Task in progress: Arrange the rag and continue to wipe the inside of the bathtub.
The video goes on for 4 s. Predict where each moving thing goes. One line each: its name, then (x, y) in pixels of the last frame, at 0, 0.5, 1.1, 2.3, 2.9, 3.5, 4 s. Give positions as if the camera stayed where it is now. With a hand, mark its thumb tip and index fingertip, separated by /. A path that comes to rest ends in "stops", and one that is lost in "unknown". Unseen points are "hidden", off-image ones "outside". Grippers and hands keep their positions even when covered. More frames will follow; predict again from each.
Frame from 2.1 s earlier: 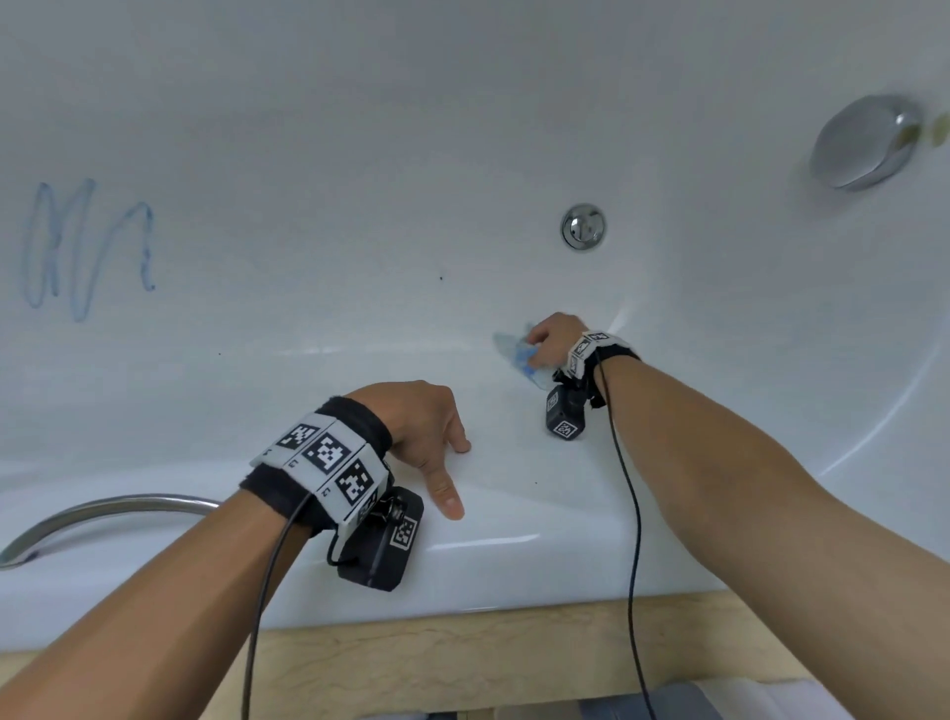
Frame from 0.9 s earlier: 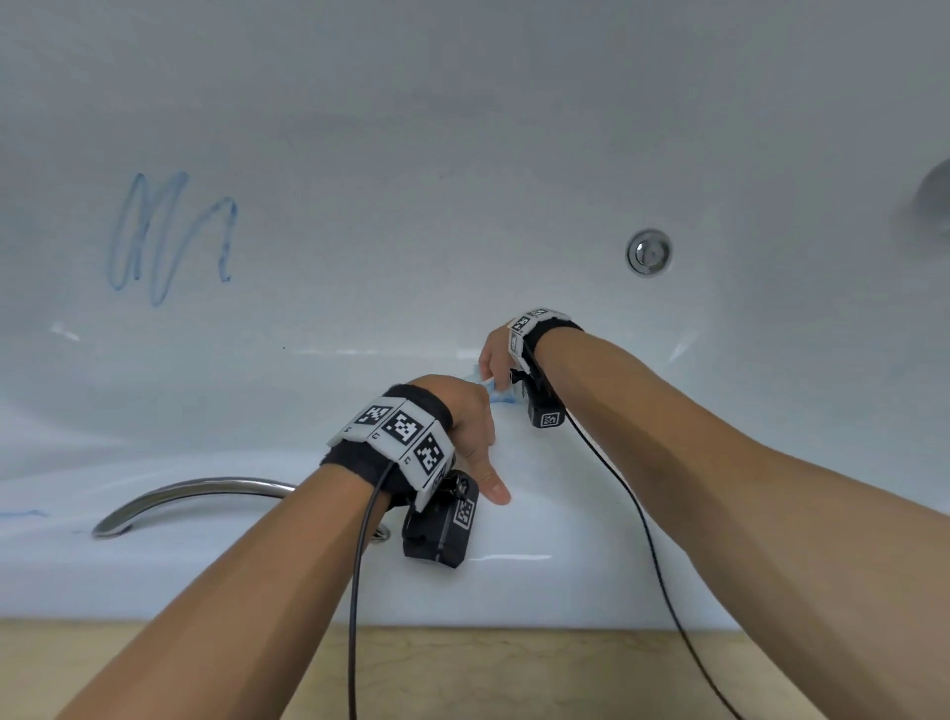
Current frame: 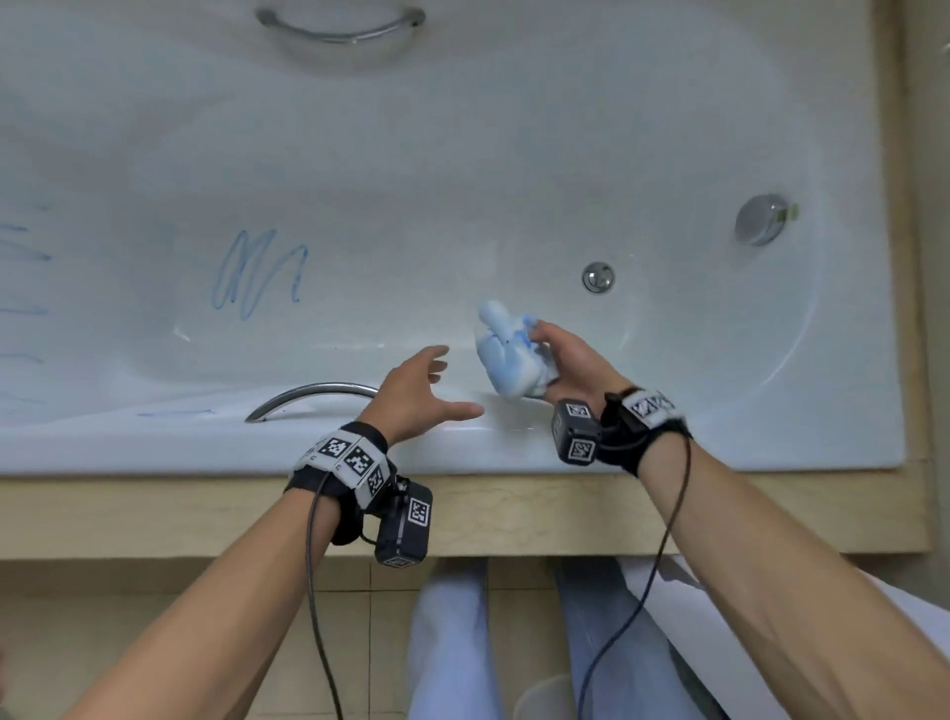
blue and white rag: (512, 353) (489, 399) (382, 410) (105, 397) (140, 402) (141, 439) outside
left hand: (481, 411)/(447, 350) (501, 440)/(470, 371) (375, 413)/(367, 406) (57, 455)/outside (56, 453)/outside outside outside
right hand: (519, 334)/(513, 332) (511, 398)/(496, 389) (395, 392)/(375, 394) (106, 417)/(109, 388) (146, 419)/(141, 391) (130, 450)/(141, 426) outside

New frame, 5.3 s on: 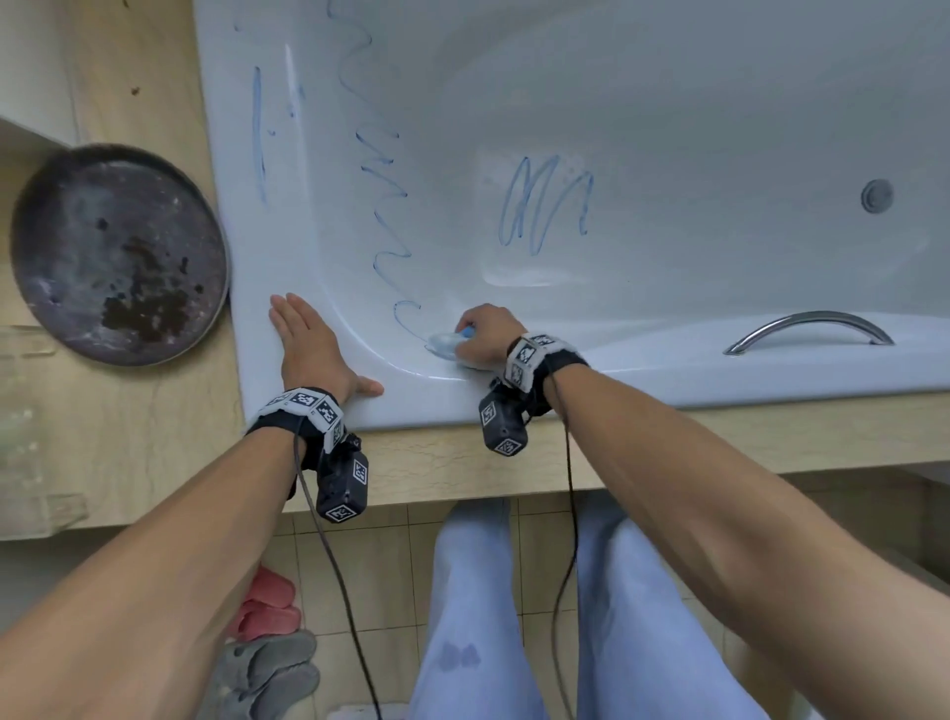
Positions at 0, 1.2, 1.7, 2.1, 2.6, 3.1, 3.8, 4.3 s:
blue and white rag: (450, 343) (474, 330) (513, 316) (420, 310) (389, 284) (376, 278) (399, 251) (388, 226)
left hand: (386, 391)/(285, 303) (383, 388)/(286, 304) (385, 390)/(283, 300) (387, 389)/(284, 299) (356, 352)/(272, 272) (343, 344)/(278, 250) (345, 340)/(281, 246) (347, 338)/(280, 241)
right hand: (463, 346)/(462, 337) (461, 325)/(482, 333) (515, 334)/(527, 330) (421, 294)/(432, 295) (381, 272)/(397, 280) (370, 268)/(390, 268) (392, 249)/(405, 246) (384, 227)/(396, 222)

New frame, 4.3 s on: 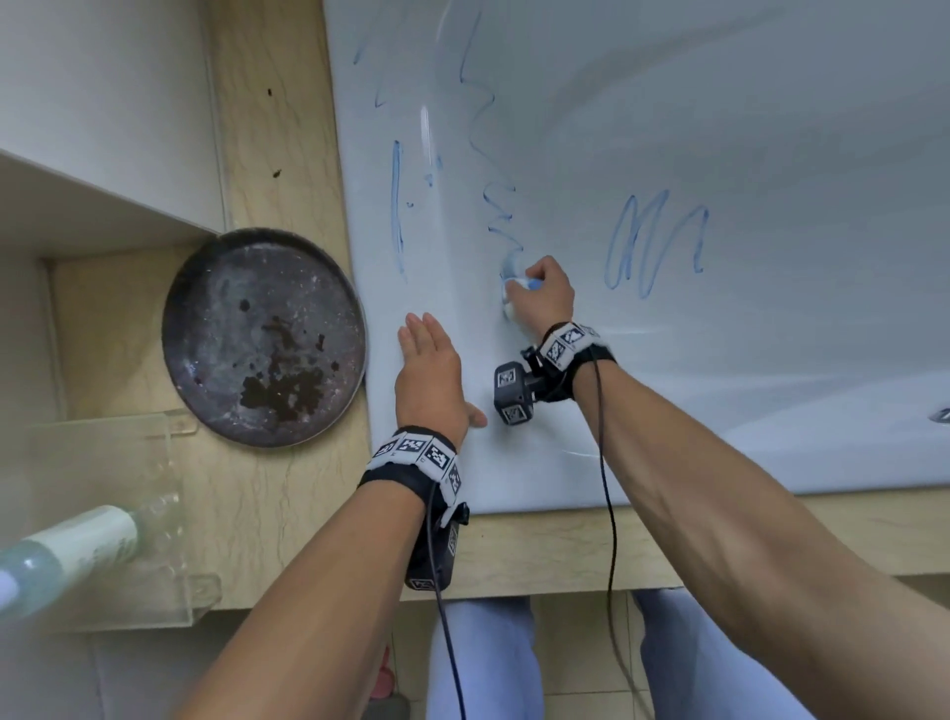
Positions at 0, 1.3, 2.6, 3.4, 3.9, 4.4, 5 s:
blue and white rag: (518, 288) (368, 261) outside outside outside outside (379, 138)
left hand: (489, 417)/(421, 316) (484, 413)/(423, 314) (443, 261)/(356, 134) (440, 261)/(353, 135) (441, 261)/(354, 141) (441, 264)/(355, 144) (440, 265)/(361, 145)
right hand: (513, 290)/(528, 284) (377, 259)/(373, 255) outside (348, 3)/outside (391, 16)/outside (413, 6)/outside (391, 155)/(381, 128)

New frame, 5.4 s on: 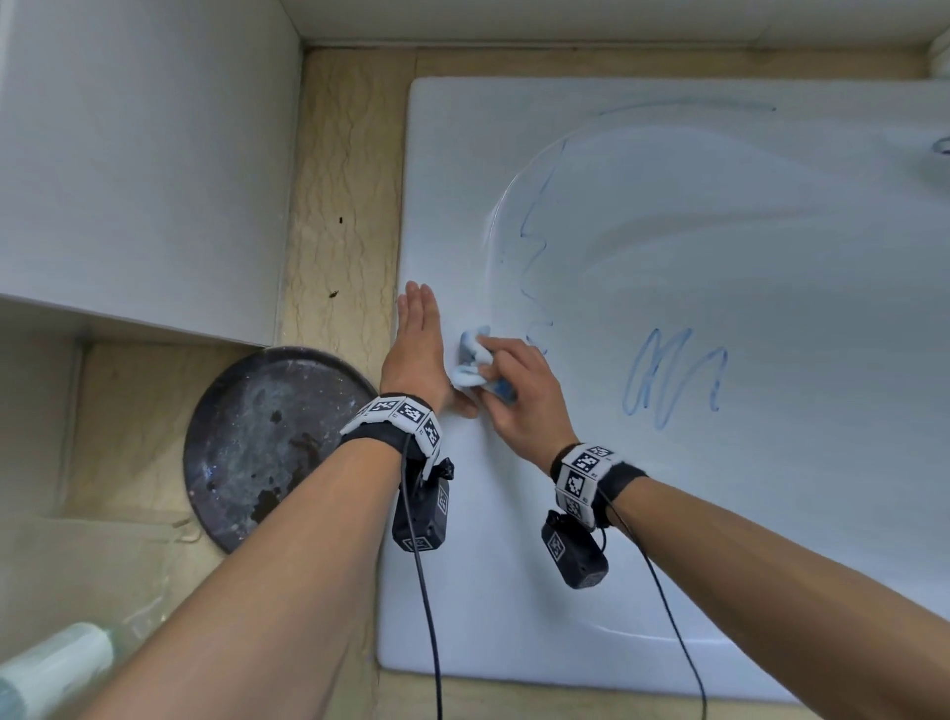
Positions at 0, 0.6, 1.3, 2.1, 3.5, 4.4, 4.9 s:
blue and white rag: (478, 367) (490, 234) (863, 97) (572, 100) (573, 53) (528, 145) (527, 163)
left hand: (481, 408)/(417, 288) (479, 414)/(416, 288) (500, 336)/(467, 219) (502, 333)/(473, 212) stops
right hand: (477, 384)/(486, 377) (481, 243)/(492, 225) (842, 110)/(856, 110) (568, 105)/(573, 90) (568, 65)/(574, 56) (513, 155)/(527, 136) (519, 177)/(533, 157)

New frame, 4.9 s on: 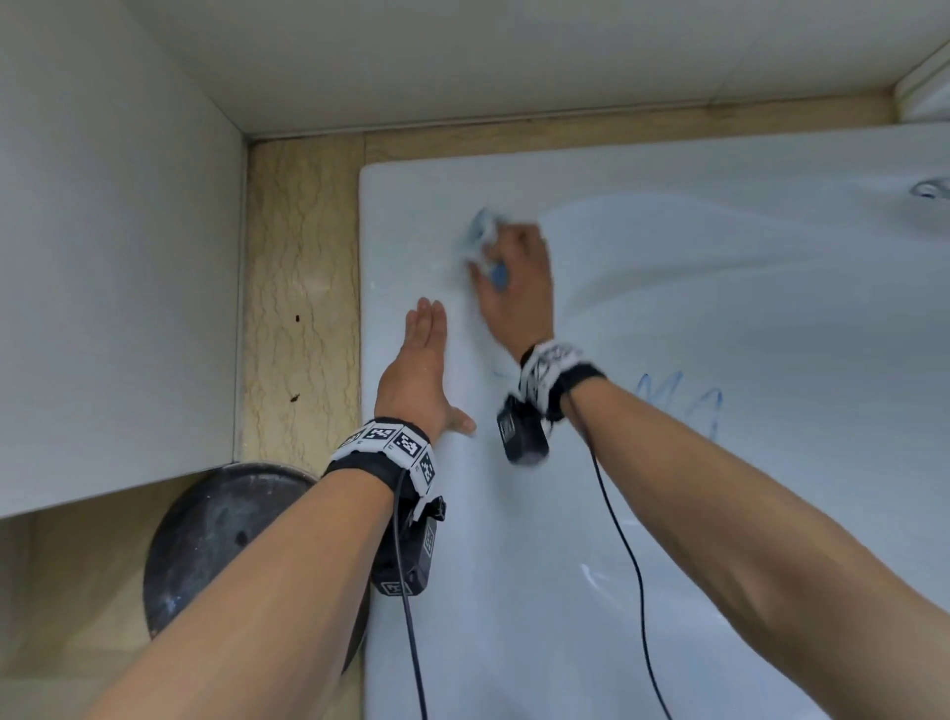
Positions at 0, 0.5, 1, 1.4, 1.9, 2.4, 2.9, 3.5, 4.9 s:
blue and white rag: (485, 248) (507, 271) (508, 318) (537, 318) (498, 342) (491, 347) (530, 383) (488, 334) (485, 331)
left hand: (477, 428)/(433, 300) (479, 429)/(432, 301) (482, 427)/(434, 301) (482, 426)/(438, 297) (483, 427)/(433, 301) (472, 458)/(433, 346) (472, 459)/(431, 340) (472, 455)/(430, 340) (465, 512)/(445, 436)
right hand: (478, 263)/(492, 241) (488, 279)/(510, 284) (493, 322)/(514, 330) (527, 320)/(547, 326) (479, 348)/(500, 358) (478, 360)/(500, 366) (517, 390)/(537, 398) (474, 338)/(496, 343) (473, 337)/(491, 327)

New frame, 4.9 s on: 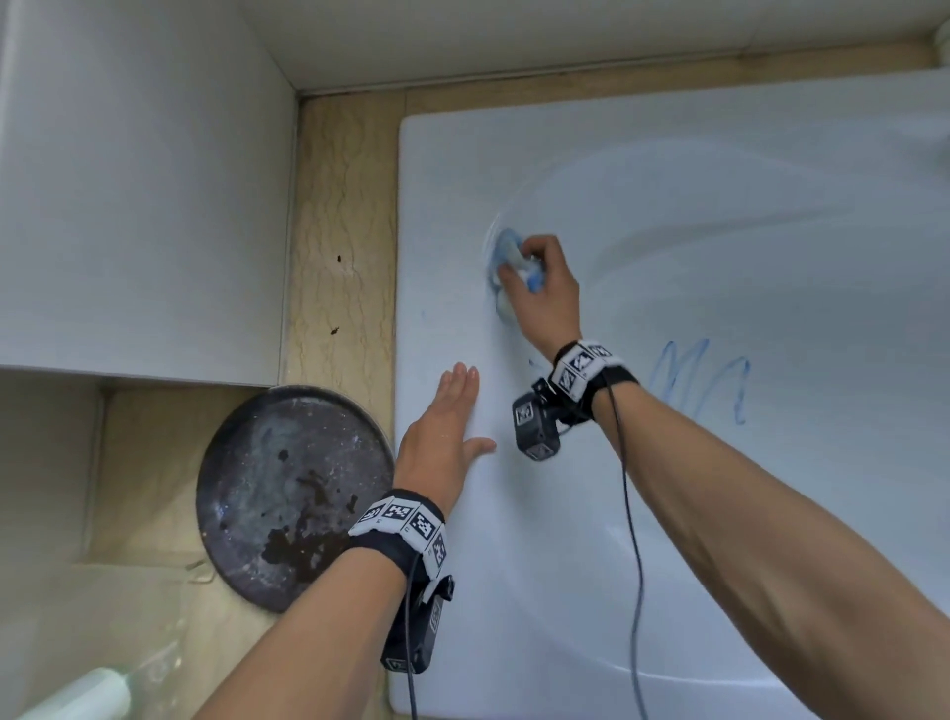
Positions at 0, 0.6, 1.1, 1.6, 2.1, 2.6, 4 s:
blue and white rag: (514, 266) (521, 323) (566, 249) (495, 321) (424, 251) (476, 377) (513, 353)
left hand: (490, 435)/(473, 363) (489, 435)/(472, 364) (490, 435)/(473, 363) (490, 434)/(471, 365) (481, 447)/(473, 385) (460, 473)/(468, 470) (484, 480)/(448, 353)
right hand: (503, 270)/(520, 262) (545, 303)/(546, 301) (542, 251)/(573, 229) (493, 337)/(500, 308) (436, 270)/(421, 248) (490, 392)/(473, 362) (506, 364)/(518, 340)

